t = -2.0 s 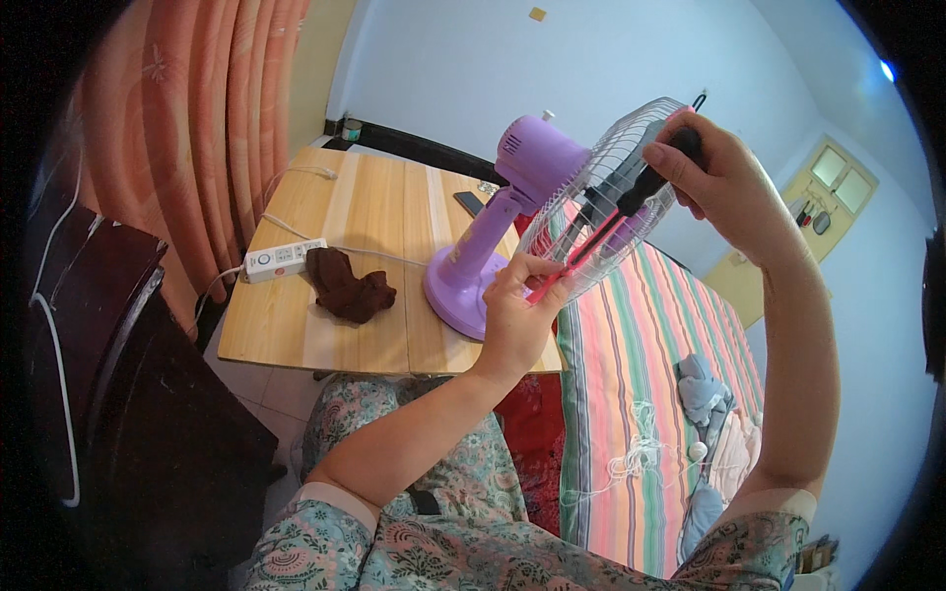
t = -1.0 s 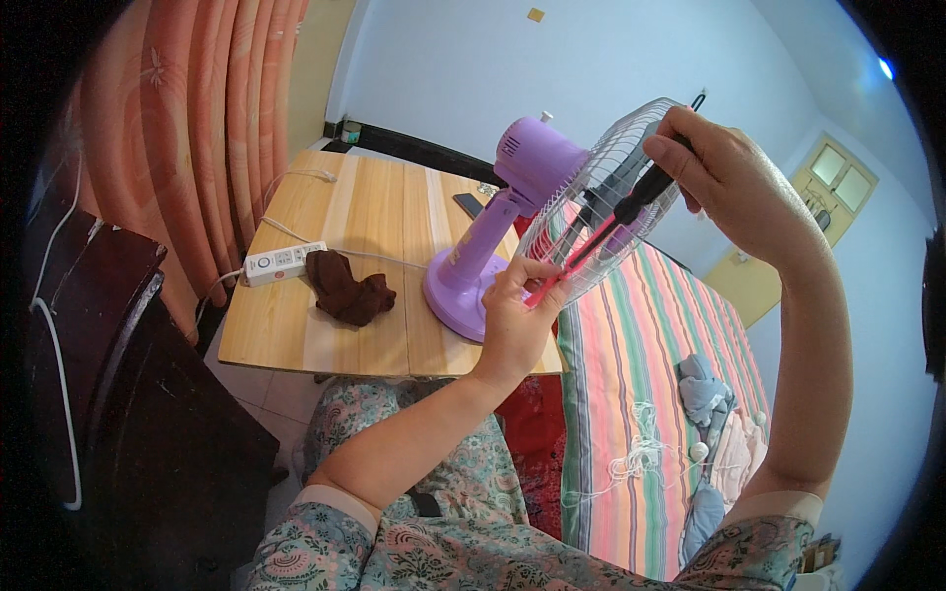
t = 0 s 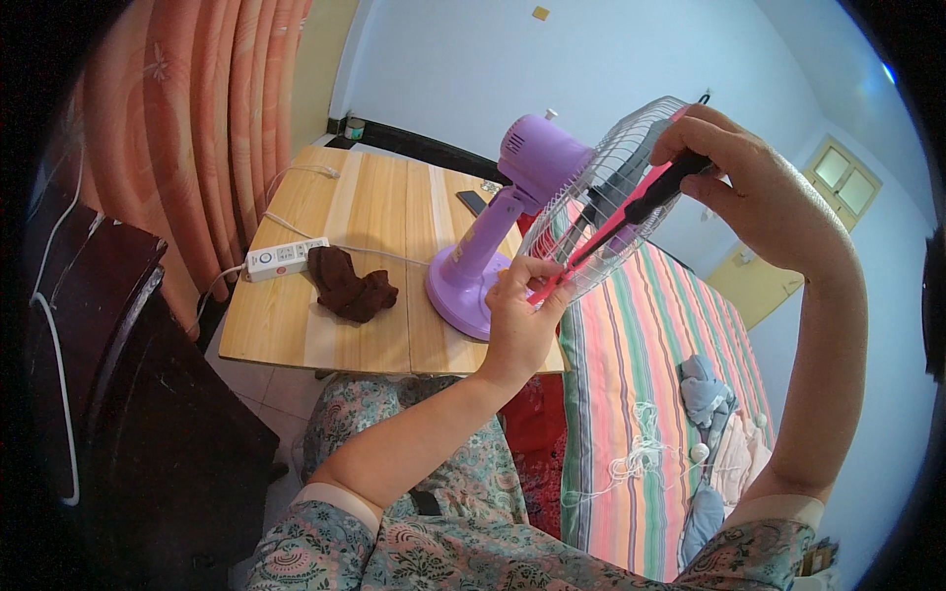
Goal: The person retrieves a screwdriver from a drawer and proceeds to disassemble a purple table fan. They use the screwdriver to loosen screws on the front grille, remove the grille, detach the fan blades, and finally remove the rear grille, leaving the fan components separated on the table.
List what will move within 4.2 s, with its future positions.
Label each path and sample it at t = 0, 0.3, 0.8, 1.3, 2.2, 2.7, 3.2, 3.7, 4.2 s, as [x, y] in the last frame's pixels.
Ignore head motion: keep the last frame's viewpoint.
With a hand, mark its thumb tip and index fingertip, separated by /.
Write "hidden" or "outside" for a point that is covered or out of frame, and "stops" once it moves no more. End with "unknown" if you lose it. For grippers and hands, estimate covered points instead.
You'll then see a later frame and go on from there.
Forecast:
black-handled screwdriver: [639, 210] [643, 212] [638, 210] [645, 220] [632, 321] [429, 324] [431, 326] [442, 325] [456, 323]
purple table fan: [542, 198] [543, 198] [540, 197] [543, 199] [567, 211] [558, 212] [565, 208] [559, 206] [558, 203]
left hand: [571, 288]/[556, 275] [570, 287]/[555, 276] [567, 286]/[552, 275] [568, 287]/[553, 277] [524, 244]/[513, 229] [478, 219]/[468, 201] [477, 223]/[464, 208] [480, 232]/[469, 215] [502, 243]/[490, 233]
right hand: [676, 167]/[669, 162] [671, 167]/[674, 165] [675, 187]/[663, 169] [682, 197]/[690, 188] [664, 335]/[659, 314] [435, 339]/[444, 331] [434, 339]/[446, 332] [442, 343]/[448, 330] [560, 263]/[561, 240]

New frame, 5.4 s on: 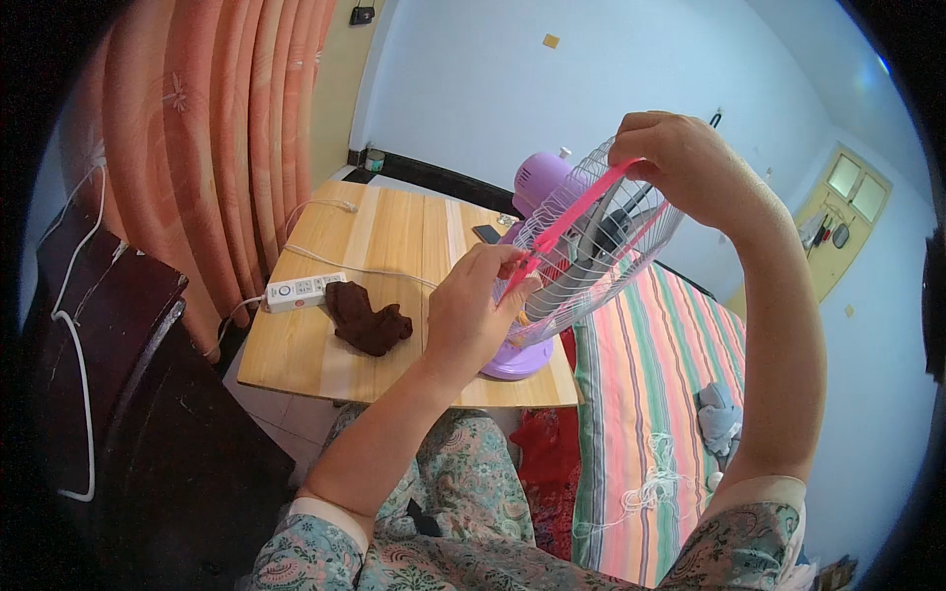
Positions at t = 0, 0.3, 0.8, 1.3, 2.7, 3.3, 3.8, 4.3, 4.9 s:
purple table fan: [569, 236] [568, 239] [573, 243] [576, 235] [594, 229] [599, 224] [581, 232] [566, 237] [554, 236]
left hand: [533, 281]/[517, 261] [526, 278]/[510, 264] [505, 270]/[494, 252] [499, 239]/[490, 196] [531, 125]/[516, 110] [547, 130]/[534, 114] [548, 141]/[526, 120] [442, 346]/[450, 338] [458, 373]/[464, 362]
right hand: [634, 166]/[628, 165] [633, 163]/[623, 160] [702, 158]/[694, 124] [695, 138]/[681, 126] [723, 178]/[713, 182] [721, 173]/[723, 171] [722, 158]/[708, 148] [727, 184]/[717, 181] [652, 258]/[679, 222]

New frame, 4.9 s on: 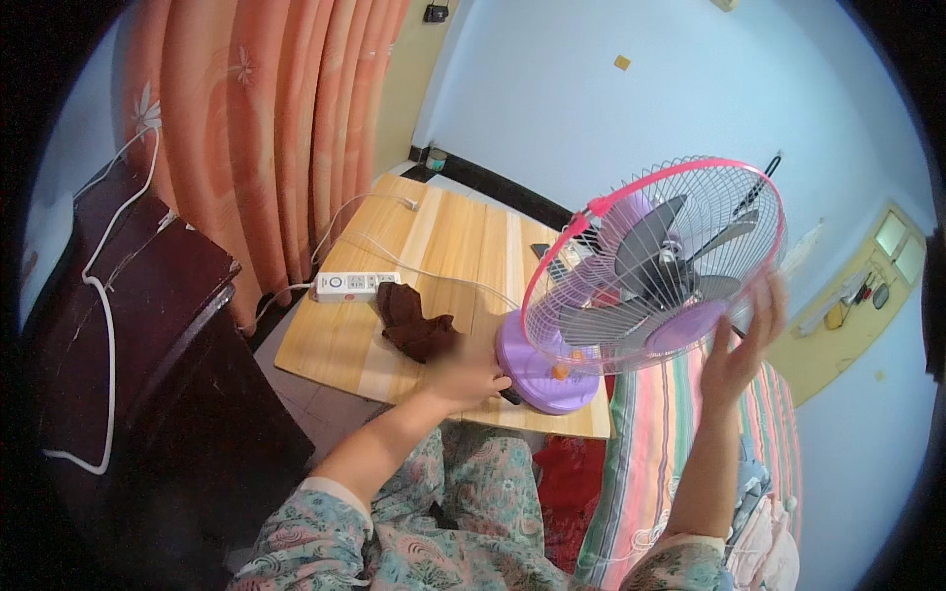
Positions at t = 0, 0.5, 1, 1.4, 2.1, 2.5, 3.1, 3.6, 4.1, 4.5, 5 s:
black-handled screwdriver: [507, 392] [593, 394] [781, 314] [741, 300] [787, 398] [760, 379] [706, 398] [703, 384] [709, 378] [699, 375] [709, 367]
purple table fan: [628, 281] [628, 281] [647, 286] [633, 274] [634, 273] [626, 275] stops
left hand: [500, 390]/[508, 380] [581, 392]/[584, 350] [616, 274]/[595, 197] [630, 367]/[607, 291] [655, 376]/[640, 362] [649, 391]/[637, 379] [630, 400]/[624, 390] [627, 400]/[622, 388] [629, 400]/[627, 391] [629, 401]/[627, 394] [627, 399]/[622, 386]
right hand: [717, 313]/[748, 281] [590, 403]/[599, 363] [748, 320]/[768, 306] [729, 301]/[739, 288] [835, 429]/[812, 388] [805, 363]/[802, 355] [725, 387]/[748, 377] [718, 371]/[748, 348] [734, 366]/[740, 352] [724, 345]/[731, 349] [744, 339]/[750, 341]

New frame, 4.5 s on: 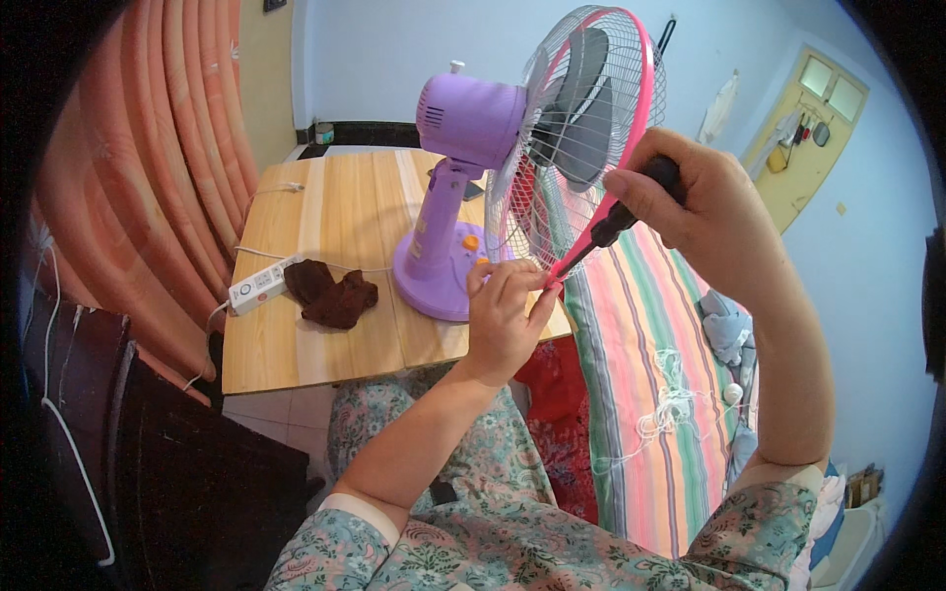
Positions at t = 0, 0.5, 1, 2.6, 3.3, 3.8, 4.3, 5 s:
black-handled screwdriver: [606, 232] [616, 220] [618, 221] [606, 214] [603, 212] [601, 208] [596, 211] [606, 209]
left hand: [554, 289]/[546, 283] [550, 288]/[536, 276] [542, 287]/[532, 283] [544, 283]/[532, 277] [542, 284]/[524, 276] stops
right hand: [621, 186]/[636, 190] [646, 173]/[657, 174] [651, 174]/[663, 178] [633, 154]/[653, 151] [629, 141]/[644, 132] [638, 159]/[646, 147] [629, 158]/[641, 138] [632, 150]/[633, 123]

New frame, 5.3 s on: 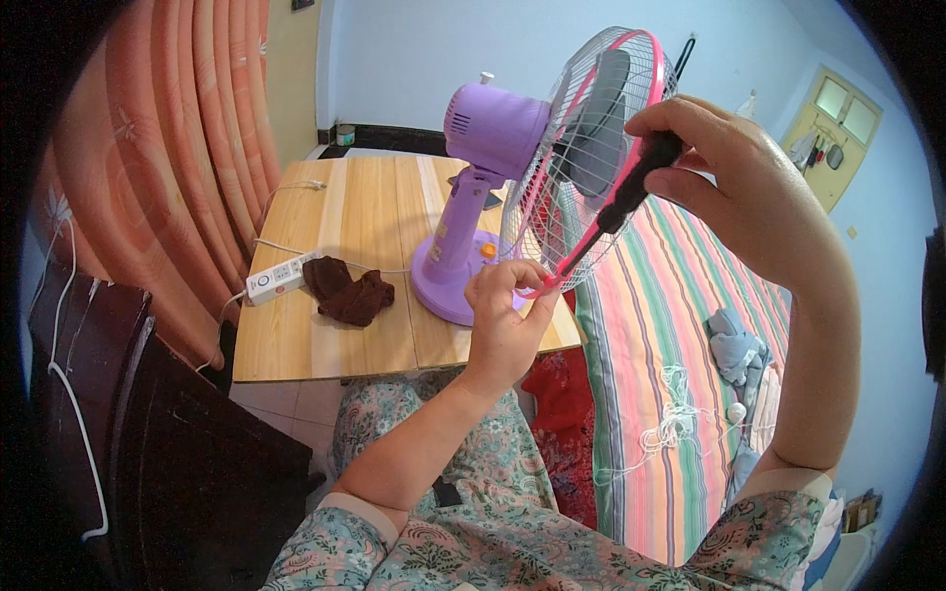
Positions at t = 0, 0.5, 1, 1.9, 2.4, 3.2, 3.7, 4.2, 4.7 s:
right hand: [653, 163]/[647, 134] [661, 173]/[660, 151] [655, 162]/[657, 145] [652, 159]/[650, 153] [644, 158]/[648, 146] [648, 155]/[645, 131] [641, 161]/[644, 144] [641, 154]/[652, 147] [648, 167]/[649, 161]

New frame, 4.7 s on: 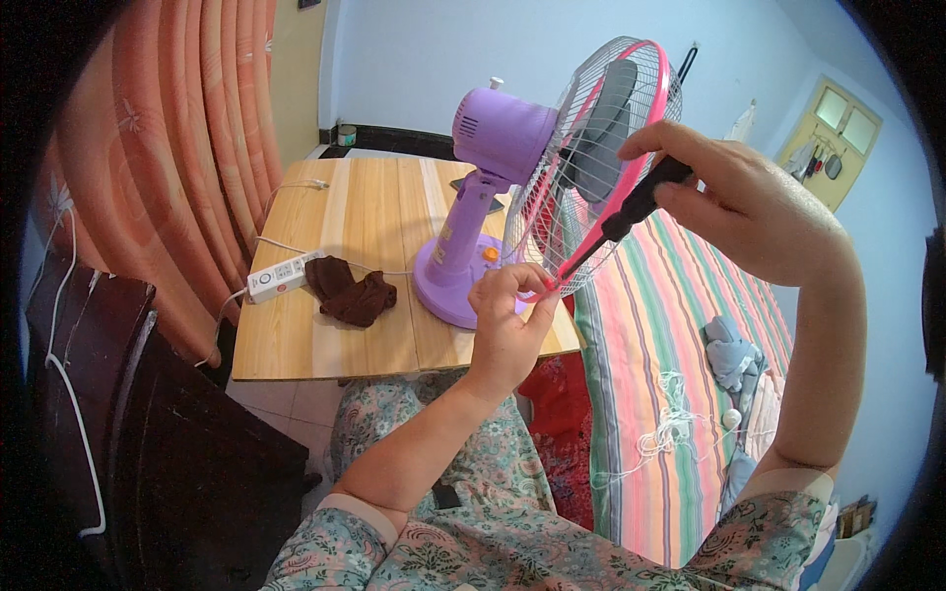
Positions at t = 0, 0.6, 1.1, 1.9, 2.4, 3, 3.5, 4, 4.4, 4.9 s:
black-handled screwdriver: [618, 226] [623, 226] [618, 221] [612, 223] [609, 224] [622, 223] [631, 228] [638, 232] [619, 222] [622, 225]
right hand: [657, 178]/[657, 171] [659, 171]/[668, 173] [670, 173]/[653, 153] [654, 175]/[652, 153] [657, 178]/[653, 158] [666, 165]/[660, 160] [669, 174]/[667, 167] [650, 178]/[674, 167] [643, 194]/[647, 157] [657, 177]/[640, 155]

